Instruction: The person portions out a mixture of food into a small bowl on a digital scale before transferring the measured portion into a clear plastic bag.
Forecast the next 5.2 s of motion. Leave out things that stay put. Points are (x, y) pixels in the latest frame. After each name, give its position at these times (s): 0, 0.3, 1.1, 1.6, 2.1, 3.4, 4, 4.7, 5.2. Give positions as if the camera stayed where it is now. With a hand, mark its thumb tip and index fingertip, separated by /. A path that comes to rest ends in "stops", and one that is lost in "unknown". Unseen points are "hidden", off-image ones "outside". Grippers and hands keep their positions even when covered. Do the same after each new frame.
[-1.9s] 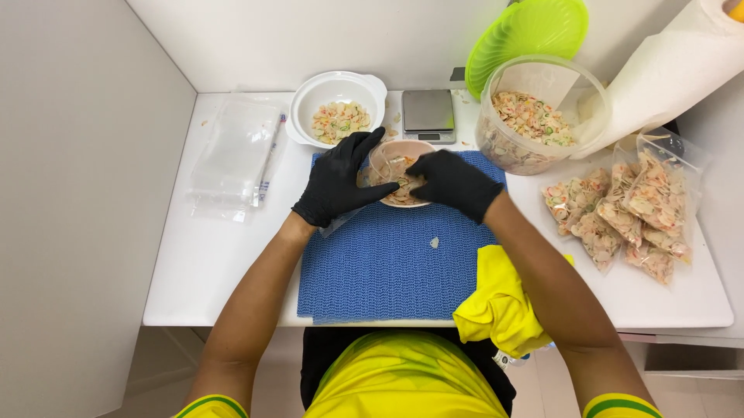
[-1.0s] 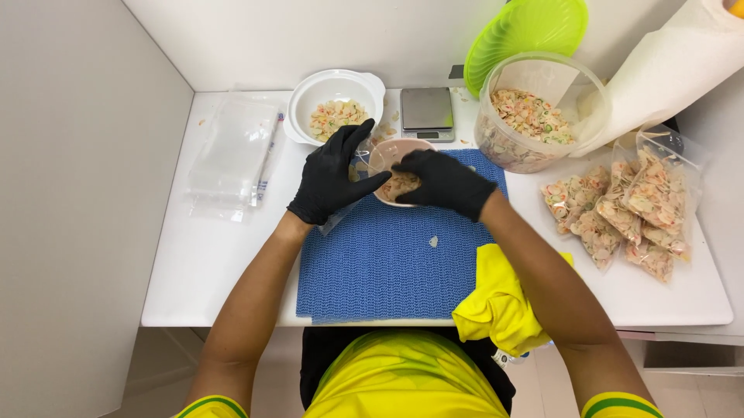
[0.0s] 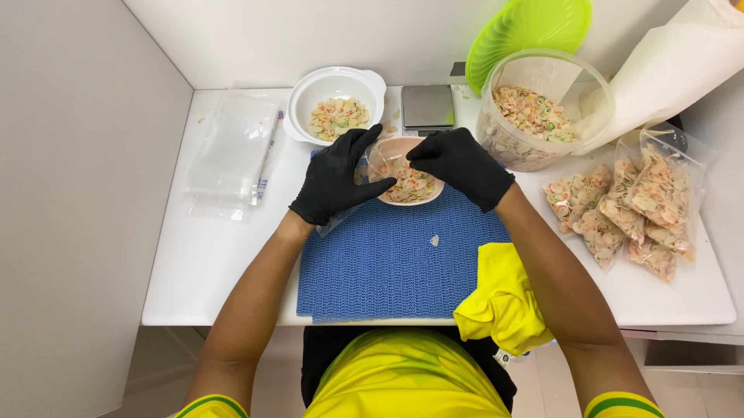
right hand: (411, 162)/(408, 156) (409, 183)/(406, 177) (402, 186)/(399, 175) (403, 147)/(408, 138) (404, 170)/(402, 165) (409, 147)/(404, 135) (412, 162)/(415, 156) (406, 164)/(406, 165) (406, 184)/(406, 178)

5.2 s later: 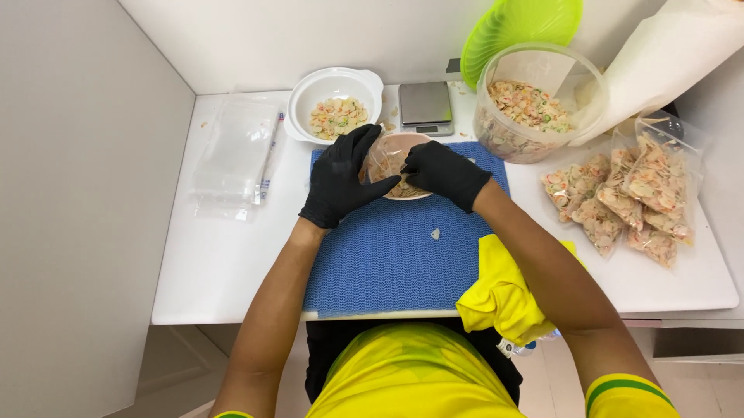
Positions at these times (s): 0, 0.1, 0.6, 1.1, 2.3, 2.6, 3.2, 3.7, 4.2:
clear plastic bag partly filled with food mix: (367, 170) (367, 169) (368, 169) (369, 168) (324, 161) (310, 166) (368, 171) stops
left hand: (400, 180)/(379, 127) (398, 179)/(379, 127) (399, 178)/(378, 124) (399, 178)/(378, 123) (344, 155)/(307, 102) (323, 132)/(297, 91) (400, 184)/(377, 126) stops
right hand: (406, 178)/(406, 173) (406, 174)/(407, 170) (406, 165)/(402, 154) (404, 135)/(403, 125) (409, 125)/(411, 119) (396, 176)/(393, 166) (407, 135)/(410, 135) (409, 146)/(412, 145) (409, 175)/(407, 170)

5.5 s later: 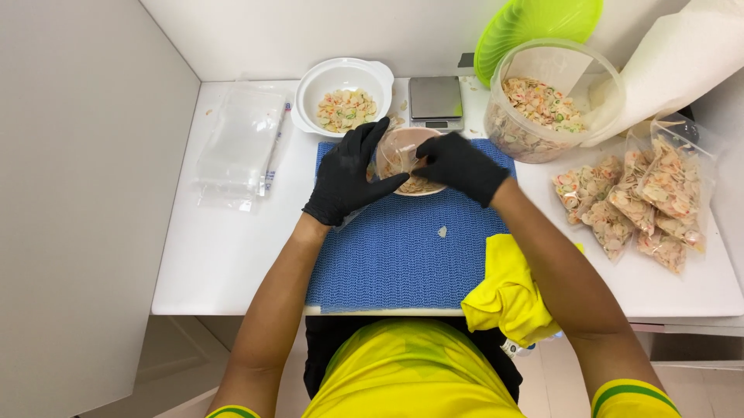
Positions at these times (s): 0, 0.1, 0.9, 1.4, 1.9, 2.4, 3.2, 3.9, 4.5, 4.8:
clear plastic bag partly filled with food mix: (375, 168) (376, 169) (376, 170) (380, 171) (377, 159) (377, 157) (331, 164) (383, 159) (374, 161) (368, 161)
left hand: (407, 176)/(388, 118) (407, 176)/(388, 119) (407, 178)/(388, 120) (411, 183)/(391, 122) (408, 171)/(392, 107) (407, 167)/(388, 106) (273, 106)/(330, 82) (412, 177)/(393, 116) (401, 168)/(385, 114) (396, 163)/(379, 110)
right hand: (414, 170)/(413, 159) (411, 172)/(412, 163) (411, 172)/(416, 161) (418, 133)/(422, 120) (409, 158)/(416, 157) (417, 147)/(412, 143) (409, 175)/(404, 168) (416, 170)/(420, 160) (412, 140)/(416, 134) (414, 149)/(412, 145)

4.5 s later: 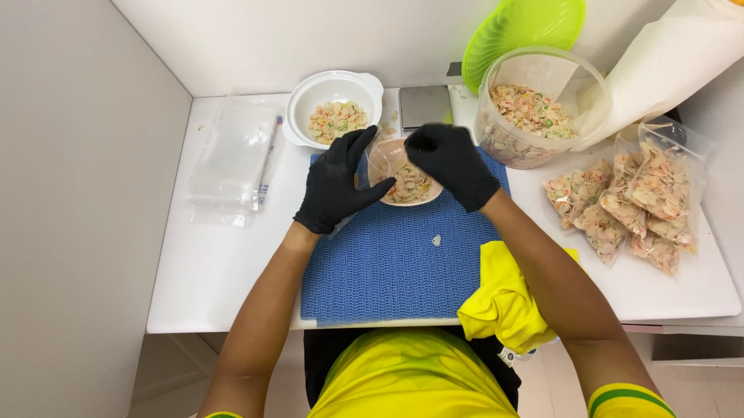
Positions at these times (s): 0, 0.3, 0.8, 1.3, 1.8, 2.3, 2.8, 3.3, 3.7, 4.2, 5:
right hand: (403, 151)/(407, 145) (405, 161)/(404, 156) (406, 153)/(412, 147) (410, 182)/(404, 176) (411, 156)/(405, 148) (410, 148)/(409, 140) (404, 176)/(401, 167) (409, 144)/(409, 134) (407, 157)/(404, 154) (397, 181)/(400, 169) (399, 181)/(402, 175)

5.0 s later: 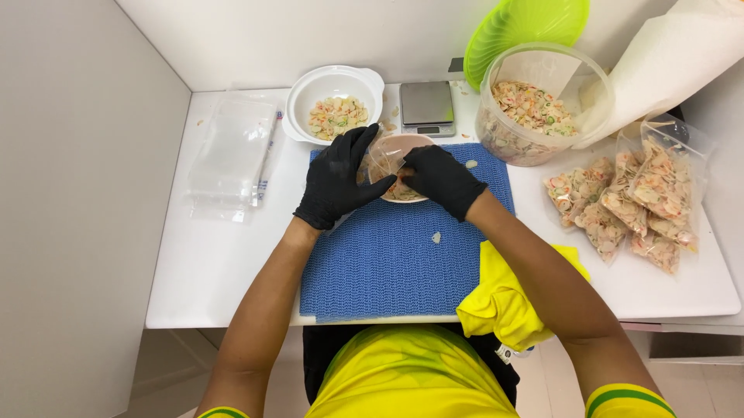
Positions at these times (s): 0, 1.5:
left hand: (395, 178)/(376, 124) (383, 166)/(361, 116)
right hand: (399, 178)/(403, 171) (409, 137)/(407, 131)

